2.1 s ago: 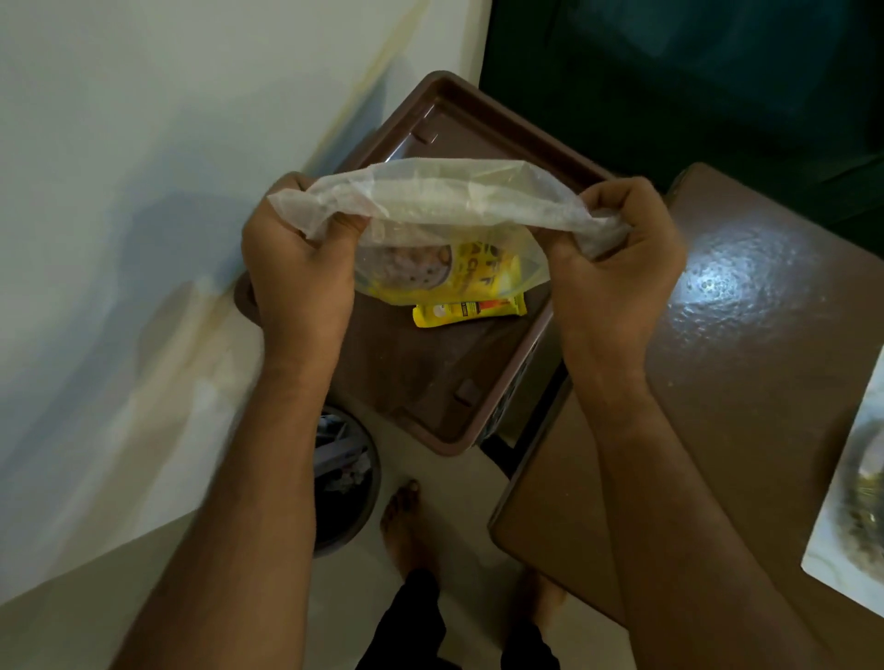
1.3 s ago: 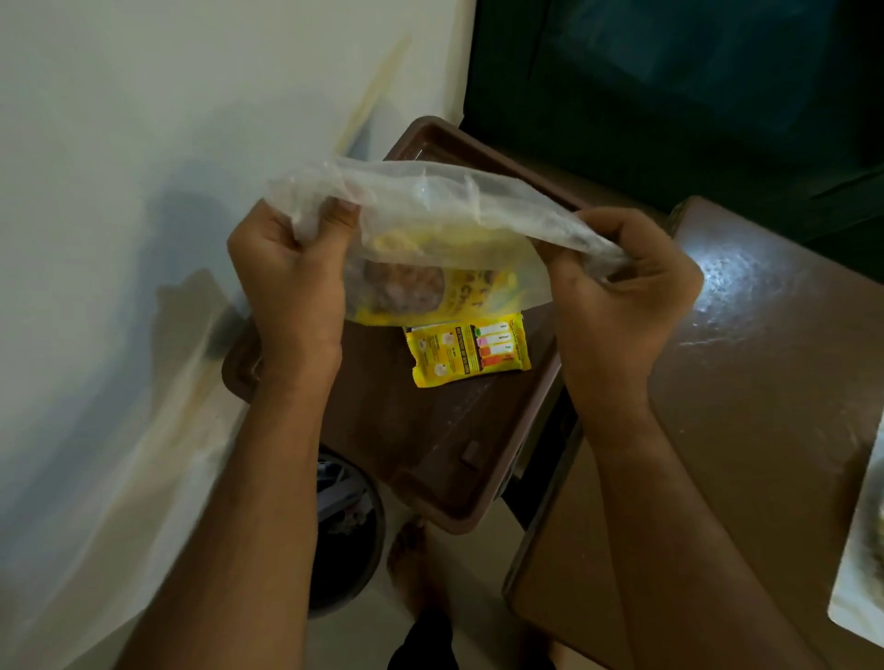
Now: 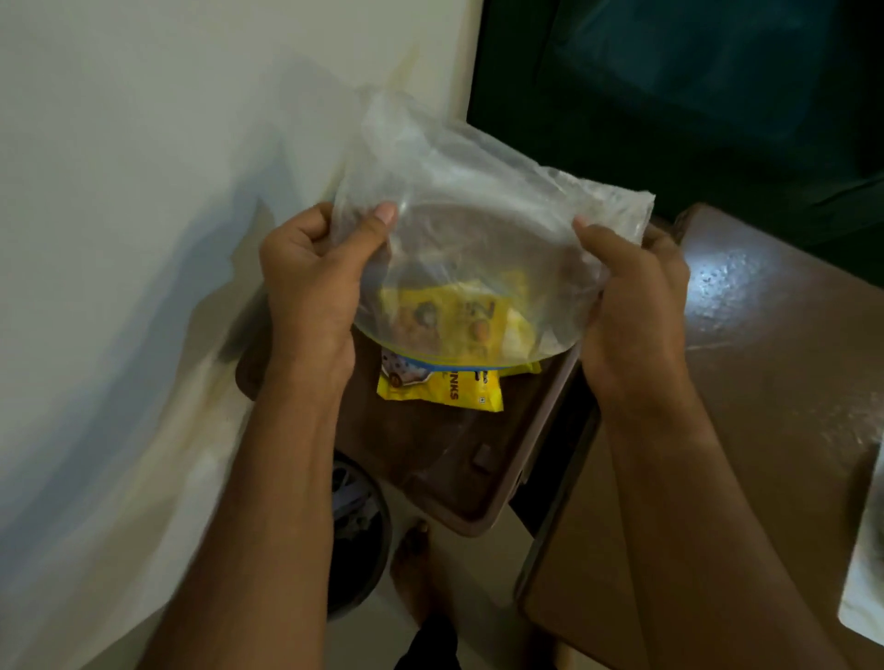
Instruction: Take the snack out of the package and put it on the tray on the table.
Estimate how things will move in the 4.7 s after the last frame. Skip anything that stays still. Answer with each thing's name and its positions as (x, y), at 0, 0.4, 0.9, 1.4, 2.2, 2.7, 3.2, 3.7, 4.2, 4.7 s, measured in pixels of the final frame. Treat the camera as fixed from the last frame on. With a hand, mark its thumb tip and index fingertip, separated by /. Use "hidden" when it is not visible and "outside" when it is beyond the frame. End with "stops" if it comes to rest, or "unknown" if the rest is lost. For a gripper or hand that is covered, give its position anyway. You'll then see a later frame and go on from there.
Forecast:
clear plastic zip bag: (481, 235) (483, 279) (480, 339) (470, 328) (496, 412) (324, 488) (282, 524) (322, 523) (333, 514) (322, 526)
left hand: (390, 212)/(380, 217) (388, 225)/(381, 213) (377, 309)/(378, 305) (449, 322)/(413, 268) (517, 419)/(493, 392) (328, 496)/(298, 485) (267, 531)/(264, 514) (309, 531)/(304, 529) (330, 546)/(314, 516) (320, 543)/(307, 511)
right hand: (576, 227)/(597, 218) (555, 283)/(583, 234) (581, 330)/(577, 307) (521, 353)/(542, 285) (513, 415)/(510, 369) (353, 499)/(342, 448) (284, 527)/(287, 497) (337, 518)/(330, 507) (348, 539)/(349, 520) (334, 557)/(333, 514)

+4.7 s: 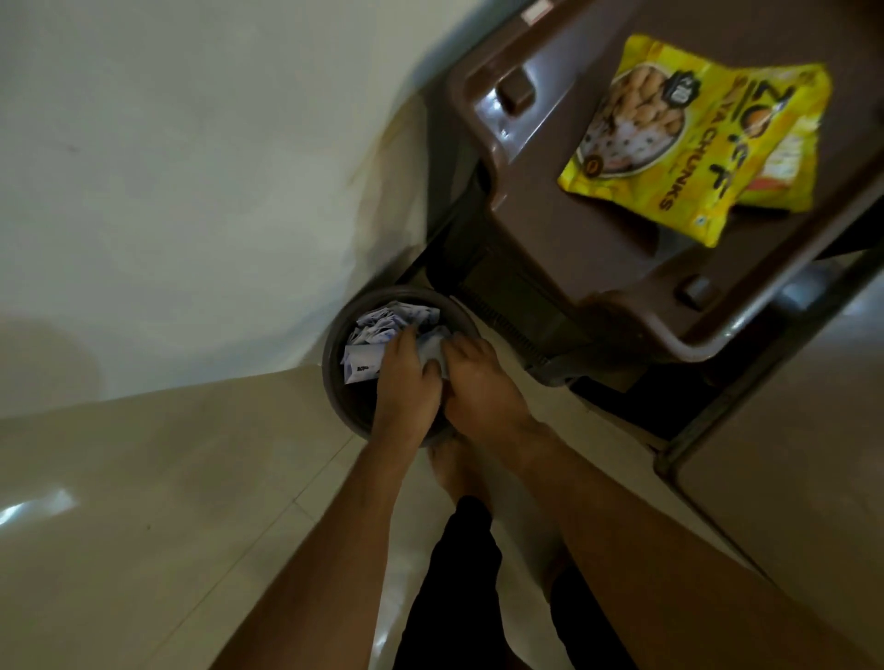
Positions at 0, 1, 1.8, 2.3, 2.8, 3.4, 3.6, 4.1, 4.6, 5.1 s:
clear plastic zip bag: (432, 348) (421, 368) stops
yellow Zoff soya chunks packet: (674, 141) (674, 141) (722, 83) outside outside outside outside (743, 2) outside outside
yellow Zoff soya chunks packet: (778, 145) (778, 145) (754, 112) outside (776, 109) (754, 116) (765, 84) (781, 98) (788, 113) (761, 139)
left hand: (431, 360)/(420, 329) (681, 105)/(680, 30) (709, 84)/(630, 93) (632, 48)/(596, 22) (763, 115)/(756, 62) (734, 145)/(729, 123) (736, 188)/(730, 188) (669, 124)/(645, 47) (689, 56)/outside (674, 40)/outside
right hand: (445, 377)/(448, 339) (723, 167)/(791, 98) (765, 103)/(849, 57) outside (819, 115)/(835, 89) (812, 102)/(872, 59) (788, 109)/(819, 57) (770, 154)/(805, 75) (747, 137)/(814, 41) (777, 115)/outside

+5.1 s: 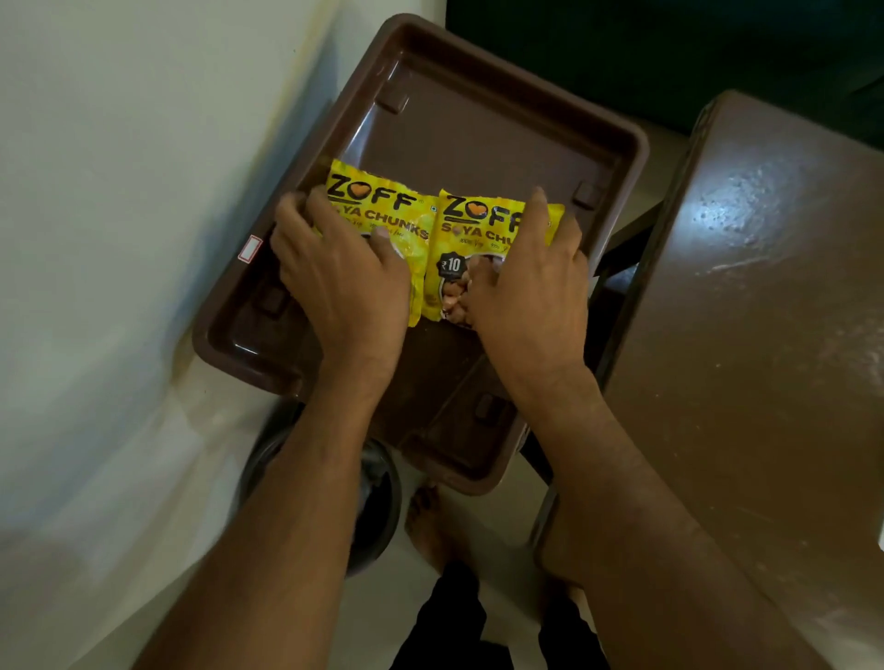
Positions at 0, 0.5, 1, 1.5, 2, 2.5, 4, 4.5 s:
yellow Zoff soya chunks packet: (373, 243) (365, 271) (359, 287) (669, 384) outside outside outside outside
yellow Zoff soya chunks packet: (492, 260) (495, 273) (515, 274) (747, 343) outside outside outside outside
left hand: (377, 226)/(322, 192) (375, 258)/(345, 246) (356, 238)/(360, 240) (531, 282)/(527, 277) outside outside outside outside
right hand: (480, 258)/(544, 191) (469, 265)/(564, 187) (494, 259)/(514, 245) (761, 308)/(742, 303) outside outside outside outside

